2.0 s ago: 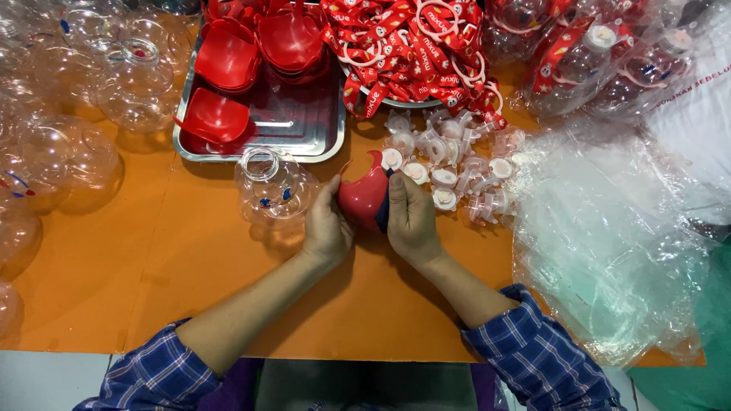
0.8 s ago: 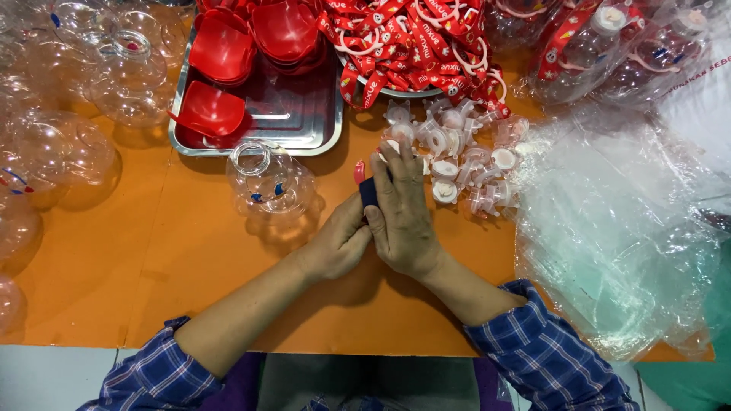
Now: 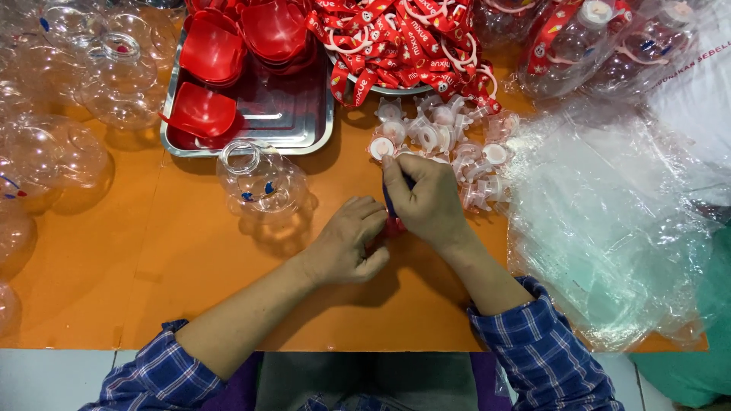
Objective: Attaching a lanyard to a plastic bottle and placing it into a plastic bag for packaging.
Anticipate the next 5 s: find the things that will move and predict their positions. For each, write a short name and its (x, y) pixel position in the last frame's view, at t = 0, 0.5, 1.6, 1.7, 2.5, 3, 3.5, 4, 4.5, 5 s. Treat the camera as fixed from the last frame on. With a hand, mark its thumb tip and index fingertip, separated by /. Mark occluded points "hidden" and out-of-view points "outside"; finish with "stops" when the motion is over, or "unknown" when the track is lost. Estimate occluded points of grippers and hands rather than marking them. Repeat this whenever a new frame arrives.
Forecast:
red plastic bottle cape: (392, 225) (387, 199) (361, 183) (362, 182) (355, 201) (366, 222) (343, 202) (363, 177) (367, 200) (371, 222)
dark blue cloth: (391, 196) (419, 175) (378, 175) (383, 171) (381, 181) (382, 197) (368, 189) (366, 192) (367, 215) (402, 186)
left hand: (385, 243)/(378, 244) (383, 218)/(382, 224) (341, 170)/(352, 169) (342, 167)/(353, 167) (329, 174)/(339, 208) (330, 178)/(343, 223) (314, 165)/(349, 203) (337, 194)/(353, 233) (349, 211)/(354, 233) (350, 195)/(347, 231)
right hand: (386, 158)/(397, 194) (447, 139)/(424, 159) (376, 175)/(376, 135) (384, 168)/(384, 131) (387, 175)/(370, 157) (386, 157)/(377, 204) (370, 196)/(372, 151) (344, 208)/(335, 170) (369, 176)/(371, 196) (408, 146)/(416, 181)

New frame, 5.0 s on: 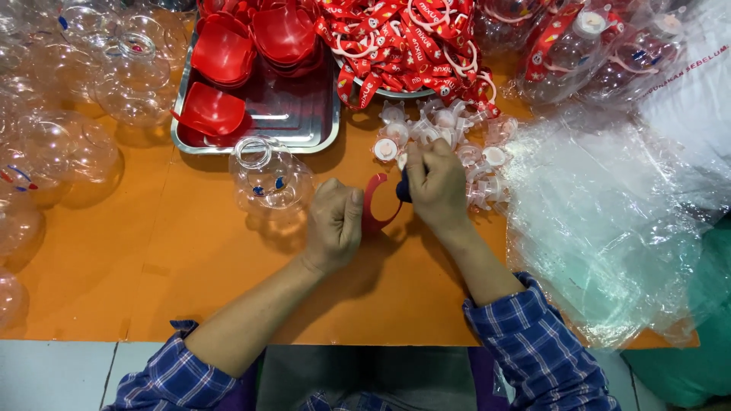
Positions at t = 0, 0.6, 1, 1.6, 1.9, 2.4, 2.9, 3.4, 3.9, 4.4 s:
red plastic bottle cape: (375, 219) (370, 200) (349, 165) (355, 181) (363, 165) (355, 191) (357, 195) (357, 208) (363, 207) (344, 208)
dark blue cloth: (404, 187) (392, 195) (366, 175) (368, 169) (390, 170) (375, 191) (370, 202) (396, 189) (415, 172) (367, 206)
left hand: (355, 192)/(351, 228) (351, 181)/(360, 205) (350, 176)/(365, 185) (337, 174)/(359, 177) (332, 181)/(347, 181) (331, 168)/(344, 174) (338, 171)/(361, 175) (344, 170)/(373, 170) (351, 175)/(384, 177) (337, 169)/(375, 170)
right hand: (411, 148)/(417, 182) (422, 154)/(407, 178) (357, 186)/(357, 152) (361, 182)/(354, 148) (338, 200)/(333, 163) (393, 173)/(374, 171) (372, 180)/(384, 205) (415, 148)/(401, 186) (425, 163)/(430, 139) (358, 215)/(363, 219)

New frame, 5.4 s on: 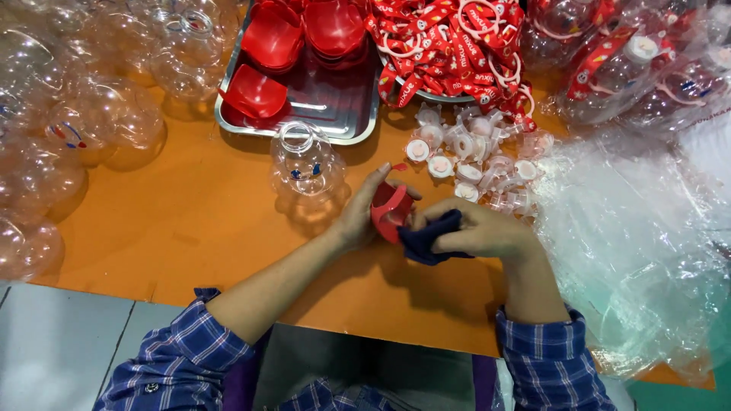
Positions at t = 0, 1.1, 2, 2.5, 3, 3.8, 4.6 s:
red plastic bottle cape: (389, 212) (423, 193) (413, 230) (405, 229) (405, 234) (383, 187) (382, 178)
dark blue cloth: (432, 237) (421, 252) stops
clear snowman-shaped plastic bottle: (306, 167) (306, 167) (368, 191) (362, 189) (367, 197) (382, 184) (382, 173)
left hand: (384, 166)/(416, 192) (400, 209)/(390, 179) (373, 197)/(358, 142) (394, 205)/(364, 153) (369, 204)/(377, 163) (384, 199)/(372, 145) (401, 205)/(379, 145)
right hand: (427, 255)/(410, 250) (459, 174)/(441, 181) (426, 184)/(419, 206) (415, 185)/(411, 204) (408, 189)/(407, 209) (384, 238)/(404, 154) (392, 200)/(401, 148)

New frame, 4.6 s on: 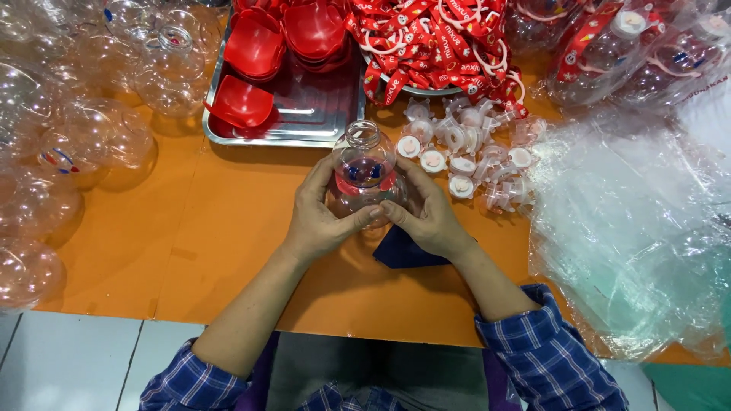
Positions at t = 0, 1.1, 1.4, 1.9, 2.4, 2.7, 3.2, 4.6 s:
clear snowman-shaped plastic bottle: (365, 177) (360, 187) (358, 191) (355, 189) stops
red lanyard with pink ring: hidden hidden hidden hidden hidden (459, 10) outside (402, 240)
left hand: (383, 209)/(357, 151) (379, 226)/(351, 157) (381, 230)/(348, 158) (378, 223)/(340, 154) (355, 211)/(325, 148) (329, 197)/(314, 144) (321, 193)/(311, 143) (351, 214)/(351, 198)
right hand: (374, 204)/(380, 151) (376, 208)/(385, 170) (379, 205)/(387, 175) (389, 191)/(386, 180) (399, 133)/(404, 127) (431, 44)/(443, 17) outside (446, 250)/(437, 209)

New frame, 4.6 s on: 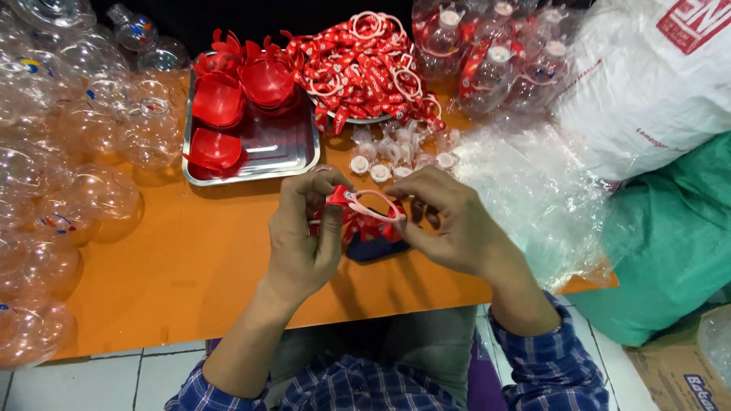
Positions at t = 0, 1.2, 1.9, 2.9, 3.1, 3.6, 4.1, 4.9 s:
red lanyard with pink ring: (365, 213) (326, 219) (317, 238) (317, 201) (298, 207) (294, 183) (318, 189) (343, 232)
left hand: (331, 201)/(330, 191) (258, 197)/(273, 198) (297, 229)/(305, 212) (243, 158)/(250, 169) (248, 156)/(264, 172) (280, 155)/(297, 167) (251, 133)/(239, 142) (271, 237)/(257, 233)
right hand: (395, 218)/(384, 192) (417, 232)/(412, 216) (399, 246)/(393, 225) (404, 204)/(396, 200) (369, 256)/(359, 246) (329, 225)/(311, 221) (416, 201)/(412, 213) (466, 197)/(458, 226)

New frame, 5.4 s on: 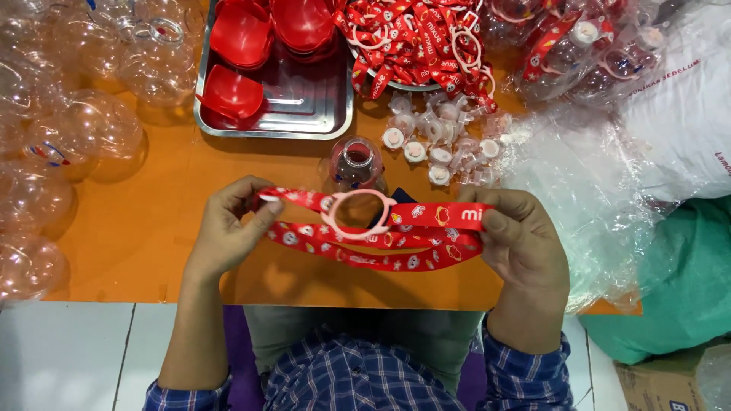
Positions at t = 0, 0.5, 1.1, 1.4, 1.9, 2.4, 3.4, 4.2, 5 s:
red lanyard with pink ring: (368, 226) (397, 238) (398, 210) (401, 207) (416, 206) (409, 187) (489, 161) (422, 201) (372, 237)
left hand: (278, 203)/(278, 197) (387, 295)/(382, 188) (394, 224)/(389, 176) (386, 213)/(382, 166) (425, 206)/(443, 137) (391, 202)/(407, 101) (404, 141)/(414, 130) (315, 197)/(325, 154) (340, 225)/(356, 197)
right hand: (488, 214)/(483, 231) (426, 209)/(442, 241) (489, 197)/(490, 214) (509, 209)/(507, 222) (443, 241)/(404, 169) (463, 170)/(436, 176) (599, 148)/(564, 155) (553, 197)/(544, 207) (455, 222)/(456, 201)

